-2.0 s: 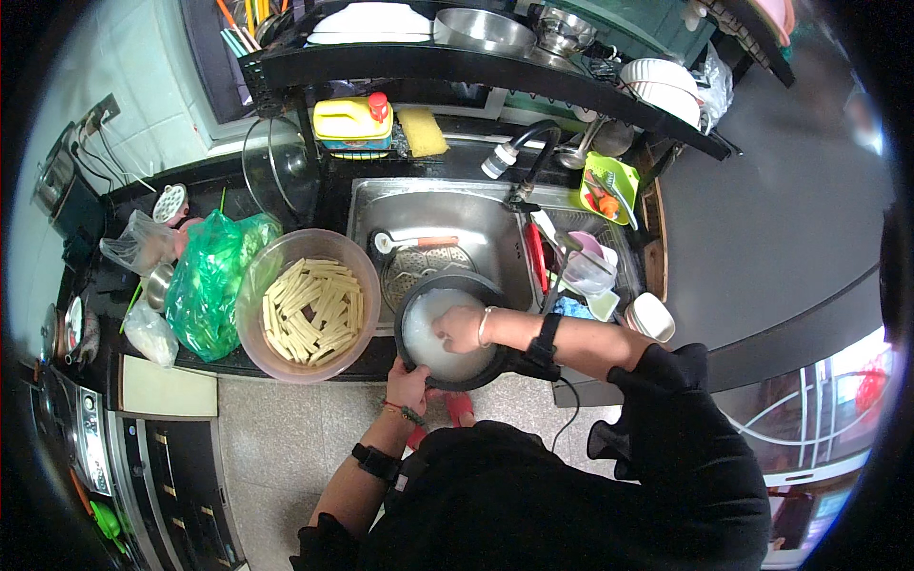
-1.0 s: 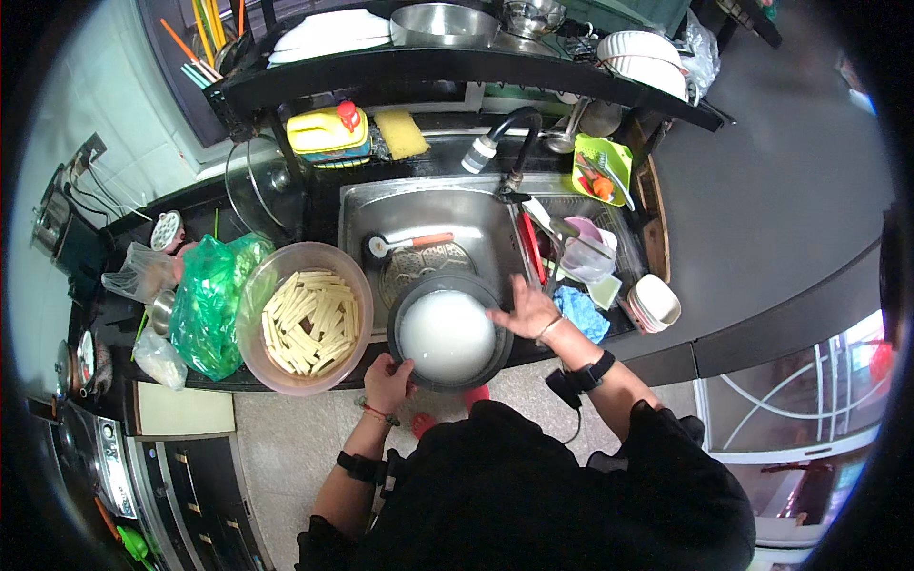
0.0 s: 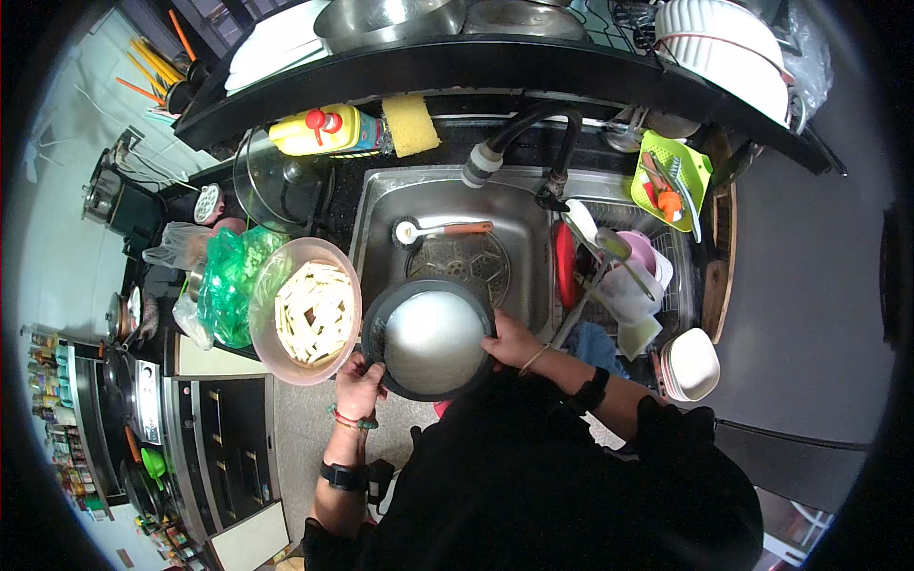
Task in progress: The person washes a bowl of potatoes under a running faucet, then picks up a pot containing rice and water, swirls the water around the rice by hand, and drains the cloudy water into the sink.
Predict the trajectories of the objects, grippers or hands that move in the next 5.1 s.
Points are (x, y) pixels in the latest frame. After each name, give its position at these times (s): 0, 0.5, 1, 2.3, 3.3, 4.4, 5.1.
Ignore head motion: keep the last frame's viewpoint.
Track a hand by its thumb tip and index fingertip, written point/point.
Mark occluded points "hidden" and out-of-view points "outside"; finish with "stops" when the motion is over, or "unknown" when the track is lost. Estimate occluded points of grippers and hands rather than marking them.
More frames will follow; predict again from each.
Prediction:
dark round rice cooker pot: (430, 340) (433, 328) (432, 320) stops
left hand: (381, 363)/(377, 367) (377, 341)/(376, 345) (378, 318)/(371, 327) (383, 300)/(378, 308) (388, 293)/(380, 303) unknown
right hand: (480, 340)/(488, 317) (483, 331)/(492, 294) (481, 328)/(485, 295) (477, 330)/(479, 302) (478, 335)/(477, 315) (479, 334)/(473, 313) (477, 335)/(469, 316)

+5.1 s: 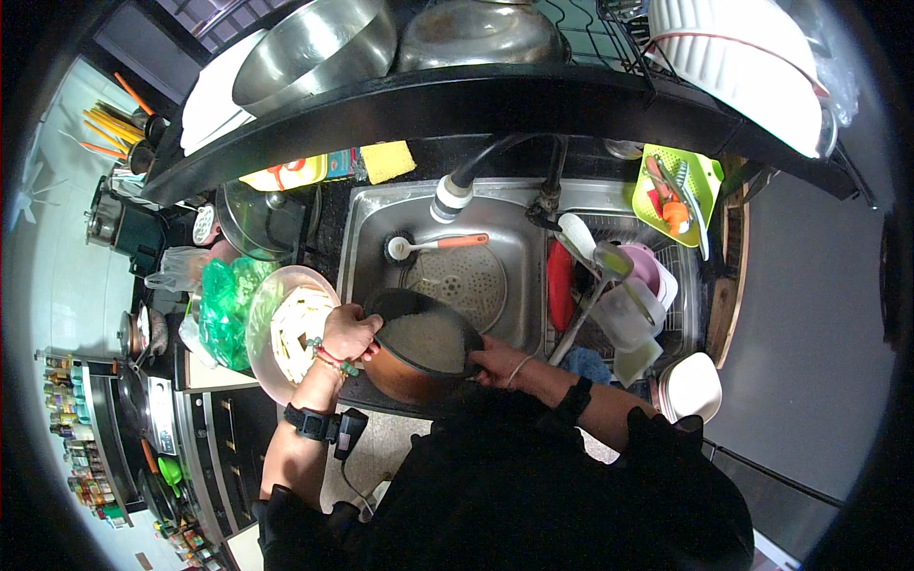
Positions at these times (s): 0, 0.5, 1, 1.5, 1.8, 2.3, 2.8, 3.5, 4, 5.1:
dark round rice cooker pot: (421, 347) (421, 348) (426, 324) (465, 308) (444, 288) (424, 278) (421, 279) (420, 283) (420, 285) (433, 281)
left hand: (378, 318)/(372, 328) (378, 318)/(372, 327) (372, 328)/(368, 335) (439, 353)/(441, 347) (422, 333)/(421, 322) (408, 320)/(407, 312) (407, 320)/(401, 308) (409, 324)/(400, 307) (409, 322)/(403, 311) (405, 311)/(404, 303)
right hand: (465, 361)/(459, 340) (465, 359)/(460, 340) (473, 336)/(484, 307) (513, 295)/(519, 264) (543, 231)/(554, 218) (539, 250)/(547, 242) (547, 251)/(552, 232) (546, 249)/(552, 235) (544, 251)/(549, 235) (552, 243)/(556, 241)

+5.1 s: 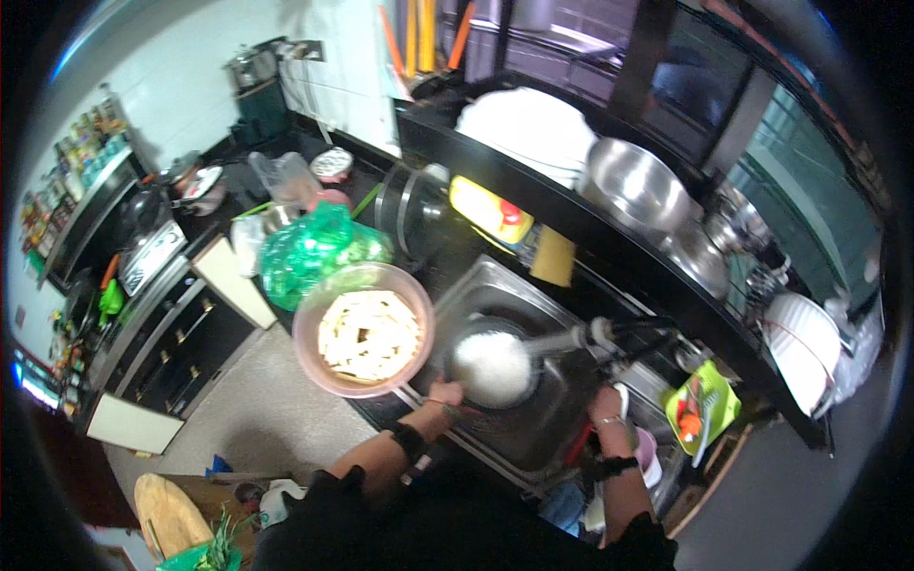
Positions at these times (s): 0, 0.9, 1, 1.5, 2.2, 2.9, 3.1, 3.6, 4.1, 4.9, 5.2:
dark round rice cooker pot: (490, 364) (480, 363) (478, 363) (477, 370) (474, 372) (428, 414) (417, 425) stops
left hand: (454, 371)/(451, 364) (456, 382)/(446, 366) (453, 384)/(443, 367) (452, 387)/(437, 371) (446, 391)/(442, 381) (390, 442)/(395, 420) (377, 451)/(381, 429) stops
right hand: (586, 392)/(589, 392) (590, 391)/(593, 388) (592, 388)/(594, 385) (591, 385)/(596, 379) (609, 383)/(609, 372) (467, 416)/(451, 404) (439, 417)/(428, 406) (419, 458)/(416, 446) (432, 409)/(437, 399) (382, 446)/(383, 436) (402, 459)/(393, 452)

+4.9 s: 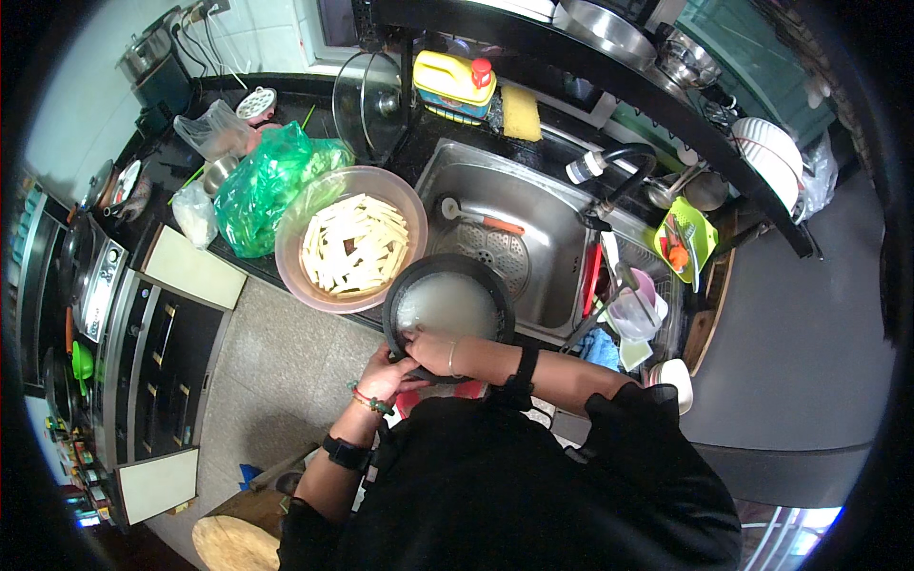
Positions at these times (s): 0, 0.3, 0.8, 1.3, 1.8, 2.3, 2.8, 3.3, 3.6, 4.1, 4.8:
right hand: (418, 355)/(414, 346) (443, 360)/(431, 358) (449, 302)/(445, 299) (433, 365)/(419, 358) (445, 321)/(438, 319) (410, 319)/(404, 307) (435, 326)/(429, 307) (453, 367)/(450, 366) (463, 317)/(461, 314) (419, 355)/(412, 344) (445, 313)/(439, 299)

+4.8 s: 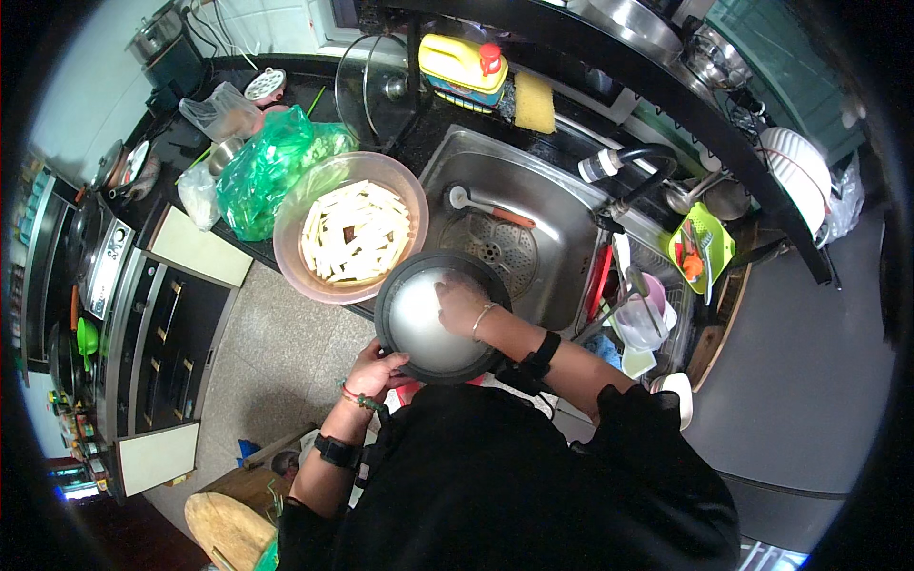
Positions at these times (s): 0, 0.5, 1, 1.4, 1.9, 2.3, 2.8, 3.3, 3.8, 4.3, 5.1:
dark round rice cooker pot: (443, 317) (443, 314) (439, 318) (439, 316) (442, 315) (449, 304) (459, 295) (454, 302) (436, 316) (431, 327) (436, 324)
left hand: (406, 356)/(403, 339) (406, 356)/(402, 338) (398, 354)/(386, 348) (393, 347)/(388, 350) (393, 346)/(389, 348) (403, 325)/(397, 330) (421, 305)/(412, 314) (409, 321)/(401, 331) (394, 358)/(389, 364) (392, 365)/(386, 368) (395, 361)/(390, 361)
right hand: (444, 307)/(439, 292) (420, 364)/(419, 355) (492, 303)/(491, 289) (491, 319)/(507, 314) (494, 317)/(496, 315) (498, 309)/(506, 311) (504, 307)/(501, 306) (504, 308)/(501, 308) (491, 308)/(496, 303) (484, 317)/(490, 309) (457, 320)/(441, 301)

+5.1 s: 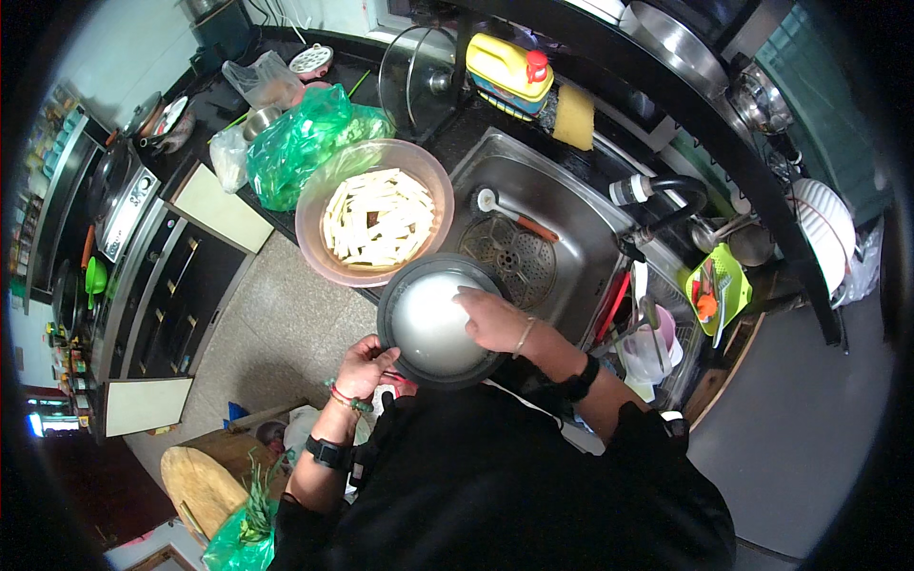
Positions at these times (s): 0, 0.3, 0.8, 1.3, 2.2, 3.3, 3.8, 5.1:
right hand: (466, 320)/(453, 299) (461, 321)/(445, 293) (448, 309)/(443, 298) (435, 371)/(417, 356) (473, 304)/(460, 290) (428, 372)/(422, 365) (437, 373)/(420, 363) (500, 323)/(514, 317)

